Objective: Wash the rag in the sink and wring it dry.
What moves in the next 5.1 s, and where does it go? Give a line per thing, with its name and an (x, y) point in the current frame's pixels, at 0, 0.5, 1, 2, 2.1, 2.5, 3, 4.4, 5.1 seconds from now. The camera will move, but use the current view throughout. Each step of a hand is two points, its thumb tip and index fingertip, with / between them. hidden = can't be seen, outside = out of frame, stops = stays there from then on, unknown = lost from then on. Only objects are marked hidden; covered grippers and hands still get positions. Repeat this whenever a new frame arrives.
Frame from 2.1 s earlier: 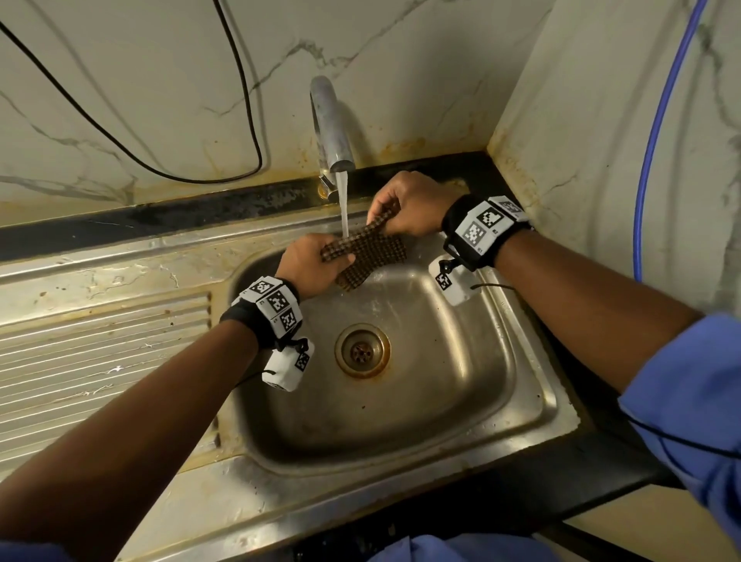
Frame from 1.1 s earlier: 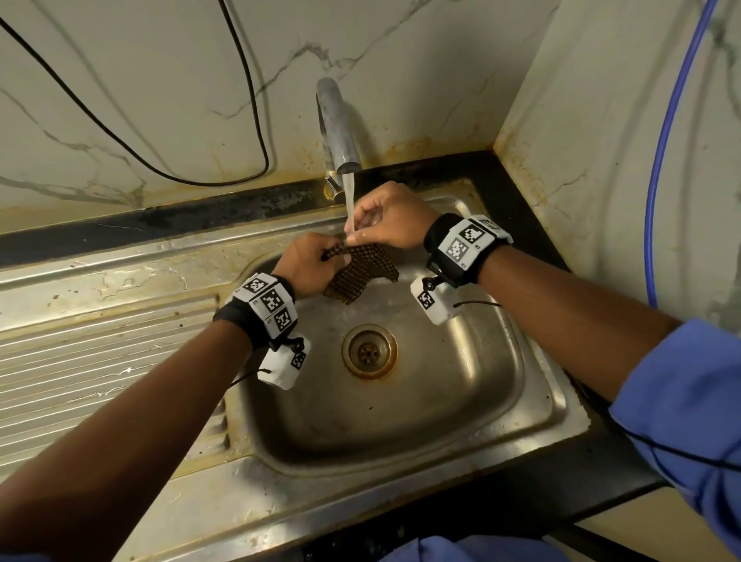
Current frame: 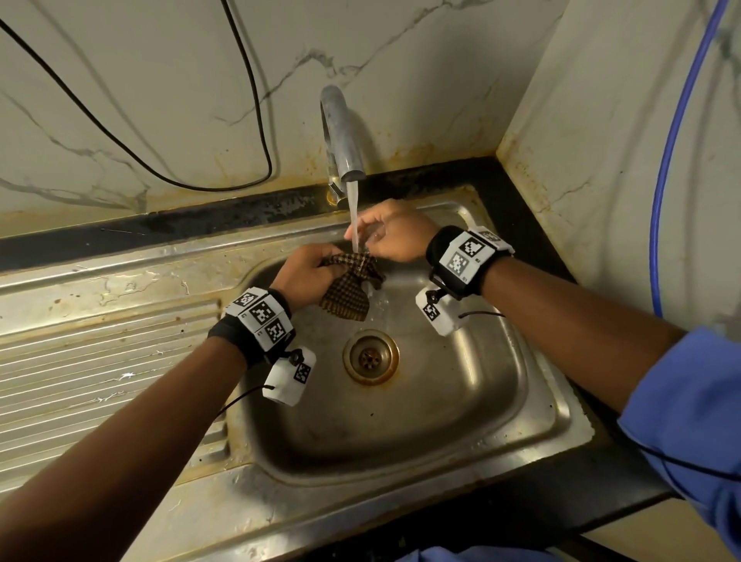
brown checkered rag: (350, 284) (354, 273) (353, 278) (354, 267) (355, 267) (373, 293) (354, 255) (360, 261) (358, 260)
left hand: (345, 262)/(351, 265) (335, 248)/(332, 240) (362, 265)/(358, 265) (314, 234)/(324, 249) (299, 225)/(313, 234) (318, 193)/(331, 207) (306, 177)/(325, 181) (350, 250)/(352, 239) (377, 267)/(370, 256)
right hand: (368, 249)/(349, 239) (374, 261)/(373, 261) (355, 241)/(375, 265) (379, 235)/(381, 230) (398, 246)/(396, 238) (445, 268)/(420, 249) (364, 282)/(362, 273) (370, 266)/(364, 249) (375, 241)/(360, 227)

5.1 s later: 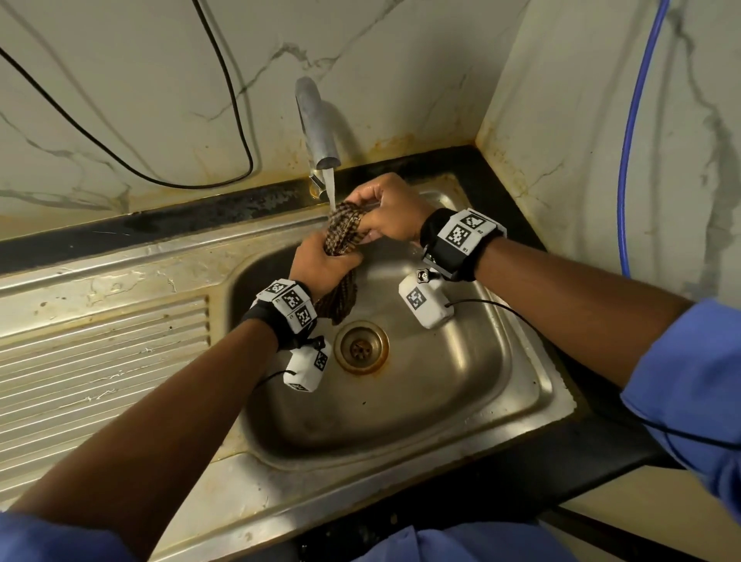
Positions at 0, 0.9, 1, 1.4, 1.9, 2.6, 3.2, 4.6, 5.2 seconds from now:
brown checkered rag: (342, 249) (339, 267) (338, 271) (341, 256) (335, 243) (336, 269) (343, 279) (352, 323) (376, 270)
left hand: (360, 256)/(354, 245) (341, 277)/(337, 253) (341, 277)/(335, 256) (348, 258)/(342, 240) (341, 241)/(332, 226) (332, 262)/(326, 243) (348, 259)/(337, 234) (371, 278)/(378, 287) (376, 276)/(372, 268)
right hand: (357, 229)/(341, 216) (370, 236)/(359, 228) (347, 230)/(341, 225) (351, 200)/(347, 199) (321, 173)/(338, 179) (359, 275)/(342, 243) (338, 234)/(321, 216) (382, 279)/(349, 247) (396, 297)/(396, 284)

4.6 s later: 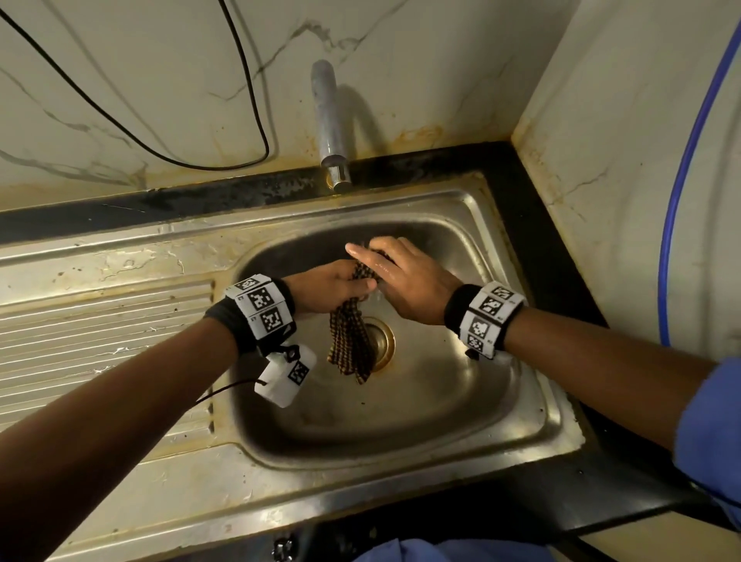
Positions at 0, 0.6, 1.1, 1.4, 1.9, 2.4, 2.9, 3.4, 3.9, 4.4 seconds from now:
brown checkered rag: (352, 327) (384, 273) (358, 268) (355, 245) (352, 301) (371, 303) (367, 265) (357, 280) (366, 300) (361, 297)
left hand: (376, 282)/(382, 292) (382, 280)/(379, 270) (357, 237)/(354, 249) (329, 216)/(359, 237) (364, 308)/(370, 298) (369, 309)/(375, 293) (356, 273)/(357, 276) (357, 288)/(357, 285) (360, 312)/(365, 291) (374, 314)/(382, 296)
right hand: (390, 283)/(357, 246) (401, 303)/(402, 291) (349, 316)/(371, 255) (374, 275)/(373, 251) (370, 295)/(364, 289) (376, 330)/(374, 319) (373, 309)/(392, 238) (366, 286)/(375, 281) (384, 319)/(388, 313) (381, 288)/(370, 268)

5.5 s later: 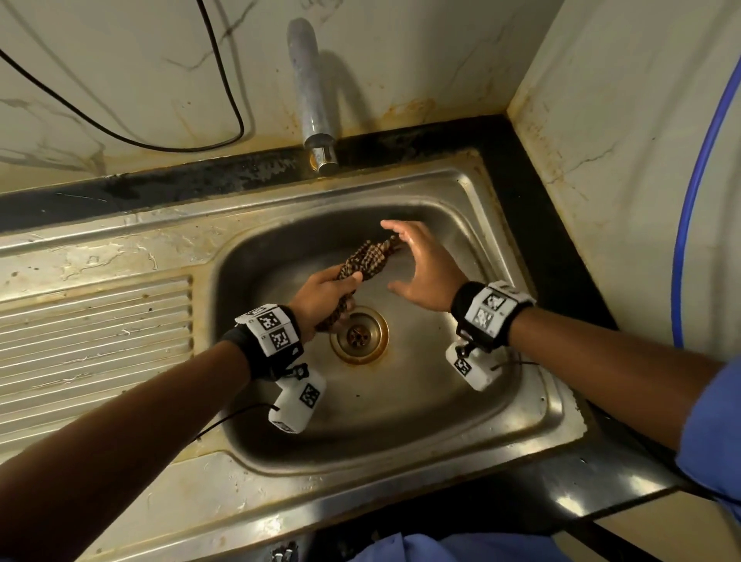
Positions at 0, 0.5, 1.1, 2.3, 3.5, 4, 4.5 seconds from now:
brown checkered rag: (361, 269) (364, 285) (383, 296) (376, 297) (367, 304) (361, 306) (366, 311)
left hand: (358, 274)/(362, 280) (372, 298)/(368, 277) (384, 301)/(386, 285) (380, 297)/(376, 290) (379, 328)/(389, 322) (361, 309)/(347, 304) (372, 302)/(366, 296)
right hand: (386, 285)/(384, 224) (368, 293)/(370, 274) (389, 318)/(396, 313) (390, 328)/(402, 307) (386, 274)/(378, 274) (371, 314)/(385, 310) (363, 327)/(386, 317)

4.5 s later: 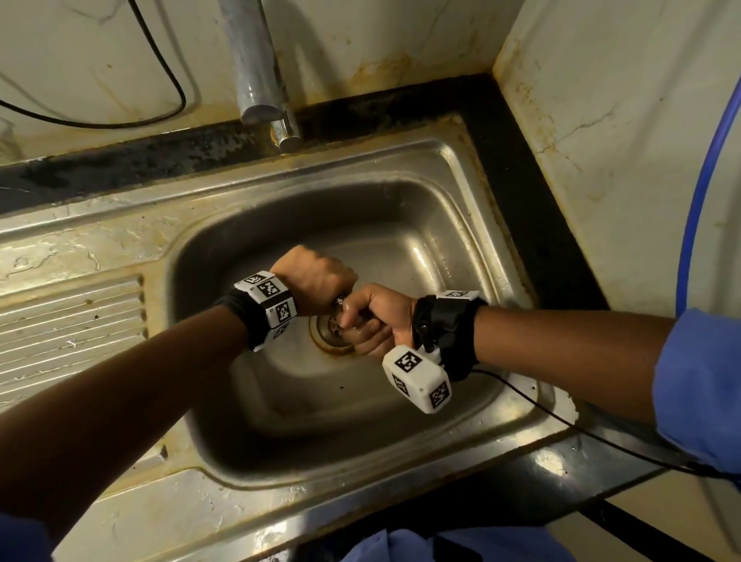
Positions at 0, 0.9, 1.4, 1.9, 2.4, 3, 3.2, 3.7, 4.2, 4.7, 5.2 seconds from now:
brown checkered rag: (344, 305) (324, 273) (338, 279) (340, 281) (335, 297) (327, 287) (336, 294) (342, 270) (335, 264) (325, 268) (314, 271)
left hand: (350, 293)/(344, 286) (345, 302)/(344, 292) (332, 277)/(319, 273) (346, 268)/(341, 272) (332, 293)/(316, 287) (352, 300)/(348, 293) (364, 309)/(376, 307) (339, 268)/(325, 267) (339, 246)/(328, 251) (320, 271)/(322, 250) (313, 282)/(310, 292)
right hand: (340, 326)/(365, 312) (354, 279)/(346, 252) (350, 291)/(363, 288) (336, 314)/(363, 303) (339, 319)/(361, 320) (357, 243)/(343, 244) (365, 258)/(352, 250) (342, 302)/(356, 296) (325, 302)/(353, 289) (329, 292)/(336, 295) (353, 264)/(331, 240)

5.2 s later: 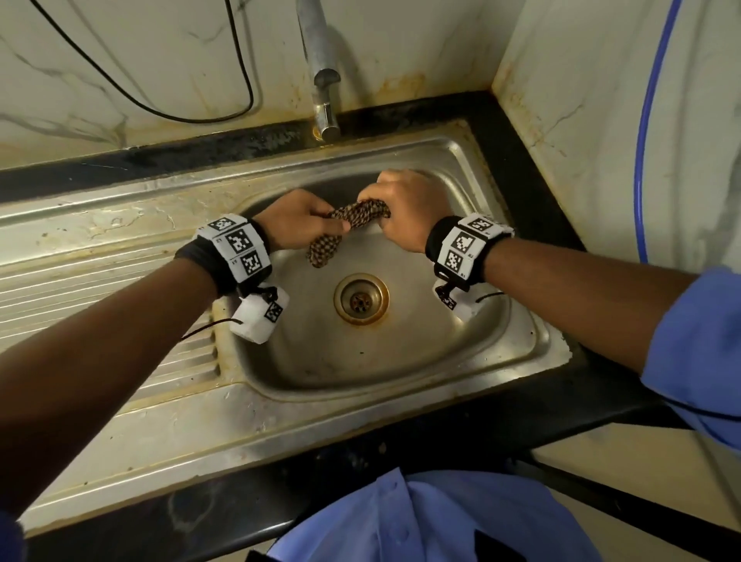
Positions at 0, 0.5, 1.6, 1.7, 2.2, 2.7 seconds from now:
brown checkered rag: (347, 220) (342, 245) (249, 257) (224, 281) (61, 395) outside
left hand: (347, 225)/(344, 234) (330, 248)/(344, 234) (228, 253)/(223, 249) (204, 271)/(199, 268) (80, 379)/(51, 355) outside
right hand: (378, 218)/(361, 199) (342, 262)/(345, 237) (268, 277)/(258, 238) (246, 288)/(232, 253) (90, 378)/(48, 351) outside

